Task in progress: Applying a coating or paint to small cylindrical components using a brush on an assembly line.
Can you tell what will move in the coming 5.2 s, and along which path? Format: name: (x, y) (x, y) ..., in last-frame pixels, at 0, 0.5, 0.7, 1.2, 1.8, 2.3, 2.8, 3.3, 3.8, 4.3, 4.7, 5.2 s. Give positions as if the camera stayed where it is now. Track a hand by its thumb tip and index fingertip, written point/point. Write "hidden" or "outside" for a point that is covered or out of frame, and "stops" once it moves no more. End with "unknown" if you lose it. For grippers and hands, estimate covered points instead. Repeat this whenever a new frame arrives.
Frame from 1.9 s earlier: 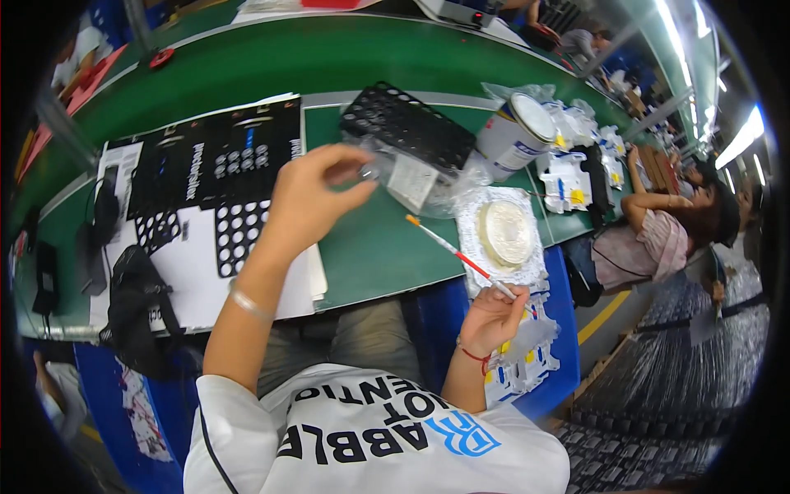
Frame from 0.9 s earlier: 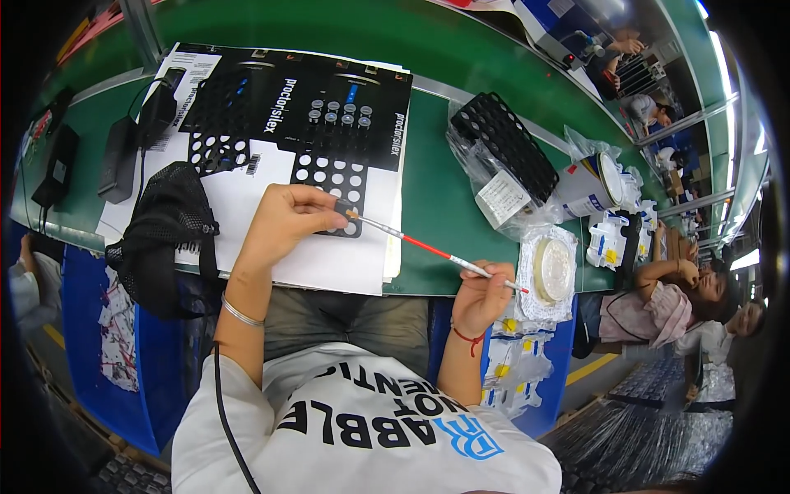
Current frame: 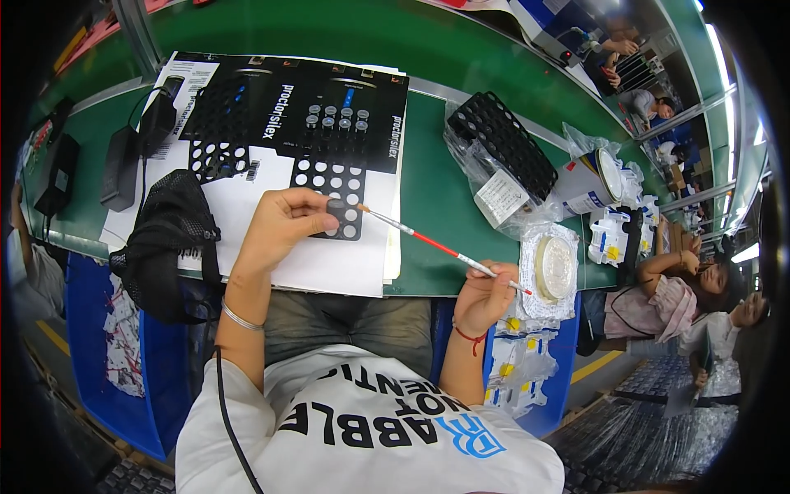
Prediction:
red and white paintbrush: (444, 249) (460, 235) (461, 236) (461, 236) (461, 235) (461, 236) (468, 245) (475, 253) (481, 262) (498, 277) (497, 272) (494, 268)
small dark cylindrical component: (336, 209) (356, 141) stops
left hand: (331, 220)/(332, 207) (363, 151)/(351, 138) (359, 151)/(348, 138) (353, 149)/(343, 138) (351, 153)/(346, 146) (348, 151)/(344, 143) (351, 152)/(347, 142) (348, 151)/(344, 144) (434, 137)/(431, 134) (468, 140)/(477, 131) (477, 156)/(494, 99) (476, 159)/(487, 80)

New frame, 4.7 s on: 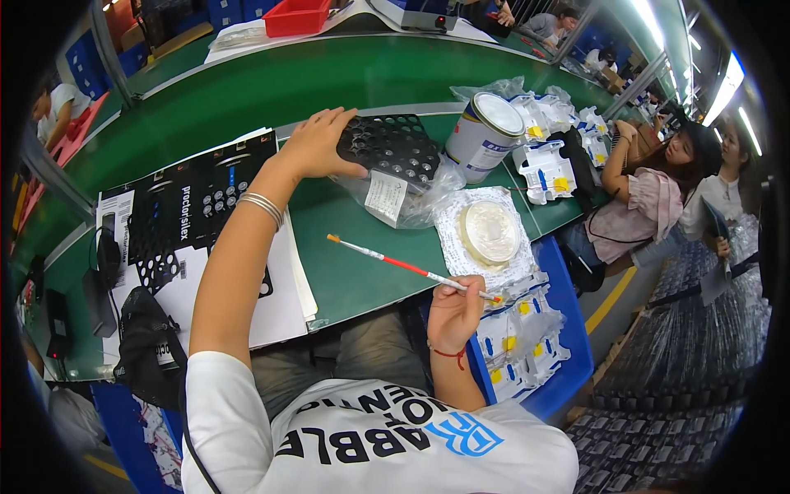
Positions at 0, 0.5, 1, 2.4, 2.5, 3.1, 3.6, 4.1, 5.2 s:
red and white paintbrush: (415, 268) (412, 265) (424, 239) (410, 251) (410, 252) (413, 246) (426, 231) (438, 232) (429, 215)
black perforated tray: (380, 143) (379, 142) (198, 133) (153, 224) (153, 224) (153, 224) (153, 224) hidden hidden
black perforated tray: hidden hidden (373, 145) (384, 150) (386, 151) (363, 116) (341, 169) (168, 201) (153, 234)
left hand: (357, 169)/(349, 110) (356, 173)/(333, 98) (214, 188)/(154, 164) (349, 170)/(372, 111) (351, 170)/(375, 112) (331, 149)/(347, 76) (316, 209)/(319, 128) (192, 214)/(142, 191) (415, 261)/(416, 212)
right hand: (482, 284)/(467, 283) (479, 281)/(467, 281) (489, 270)/(475, 264) (472, 262)/(460, 263) (473, 262)/(460, 263) (474, 261)/(461, 261) (480, 256)/(469, 254) (483, 253)/(472, 251) (491, 253)/(481, 247)

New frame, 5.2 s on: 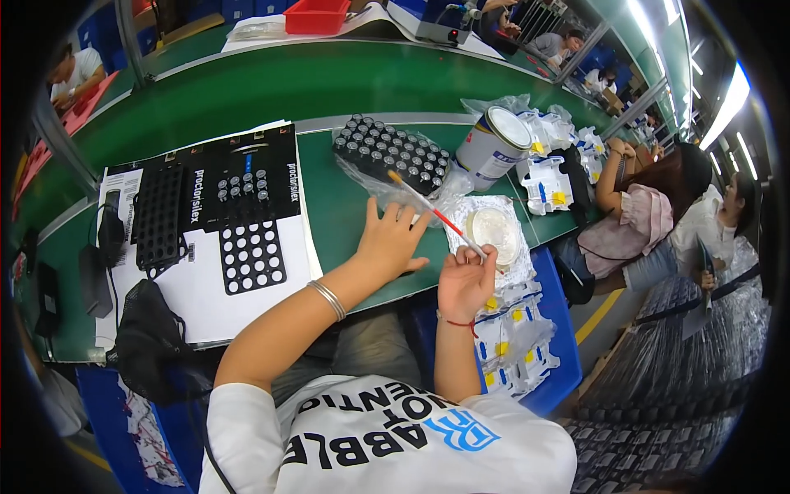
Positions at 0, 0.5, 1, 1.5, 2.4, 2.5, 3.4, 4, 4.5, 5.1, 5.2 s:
red and white paintbrush: (439, 215) (442, 163) (455, 168) (445, 173) (497, 207) (537, 227) (535, 238) (358, 267) stops
small dark cylindrical component: (339, 143) (339, 143) (339, 143) (338, 142) (264, 272) (254, 275) (248, 270) (258, 271) stops
left hand: (421, 259)/(426, 212) (428, 260)/(433, 222) (392, 215)/(385, 203) (337, 150)/(325, 139) (271, 284)/(255, 272) (261, 284)/(245, 273) (252, 283)/(240, 265) (261, 281)/(255, 269) stops
right hand: (496, 253)/(487, 247) (493, 209)/(482, 201) (495, 213)/(486, 204) (491, 215)/(481, 207) (551, 254)/(536, 243) (581, 274)/(567, 261) (583, 263)/(570, 259) (429, 260)/(414, 262) (424, 261)/(408, 263) stops

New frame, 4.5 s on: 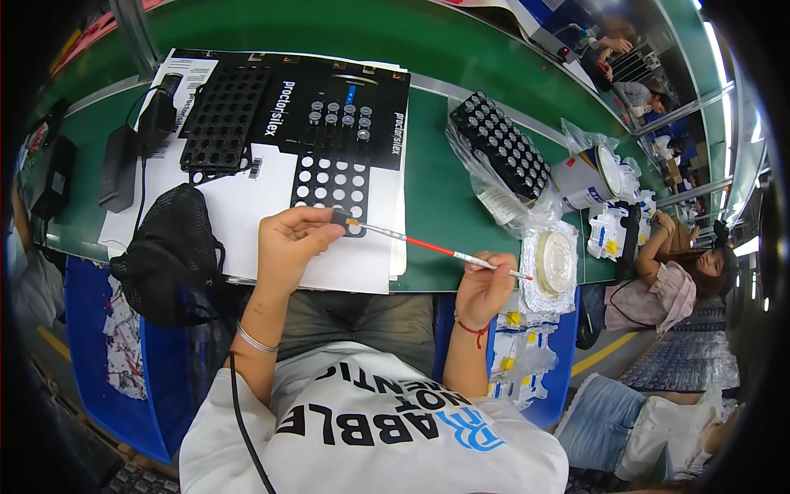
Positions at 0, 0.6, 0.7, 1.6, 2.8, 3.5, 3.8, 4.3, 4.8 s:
red and white paintbrush: (438, 248) (440, 250) (438, 251) (437, 248) (446, 242) (453, 240) (459, 244) (470, 251) (475, 255)
small dark cylindrical component: (339, 217) (340, 217) (339, 218) (332, 212) (342, 133) stops
left hand: (336, 230)/(331, 213) (331, 225)/(329, 210) (334, 228)/(331, 212) (323, 219)/(327, 206) (342, 144)/(328, 134) (341, 145)/(328, 135) (341, 146)/(328, 135) (426, 141)/(416, 126) (463, 130)/(455, 116)

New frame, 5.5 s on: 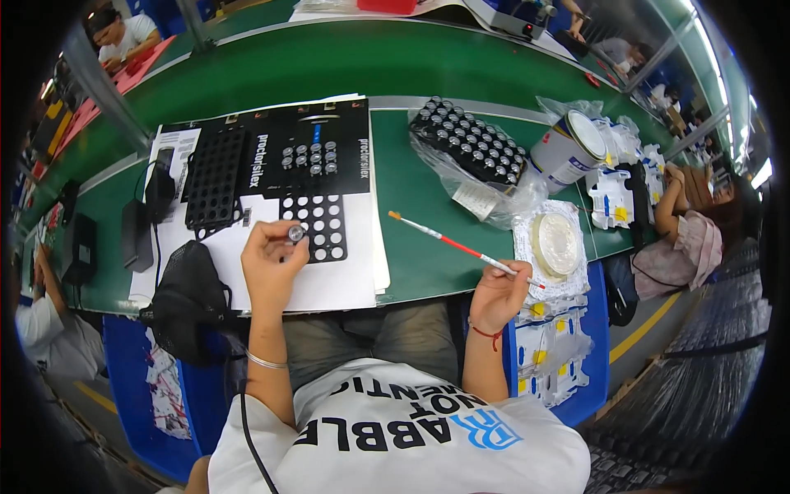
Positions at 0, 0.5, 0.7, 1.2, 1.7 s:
red and white paintbrush: (467, 249) (514, 251) (591, 272) (598, 270) (600, 269)
small dark cylindrical component: (296, 232) (296, 240) (282, 242) stops
left hand: (306, 239)/(292, 228) (295, 250)/(285, 234) (277, 250)/(271, 235) stops
right hand: (528, 271)/(515, 267) (573, 288)/(559, 281) (623, 322)/(610, 310) (613, 281)/(606, 279) (619, 284)/(612, 279)

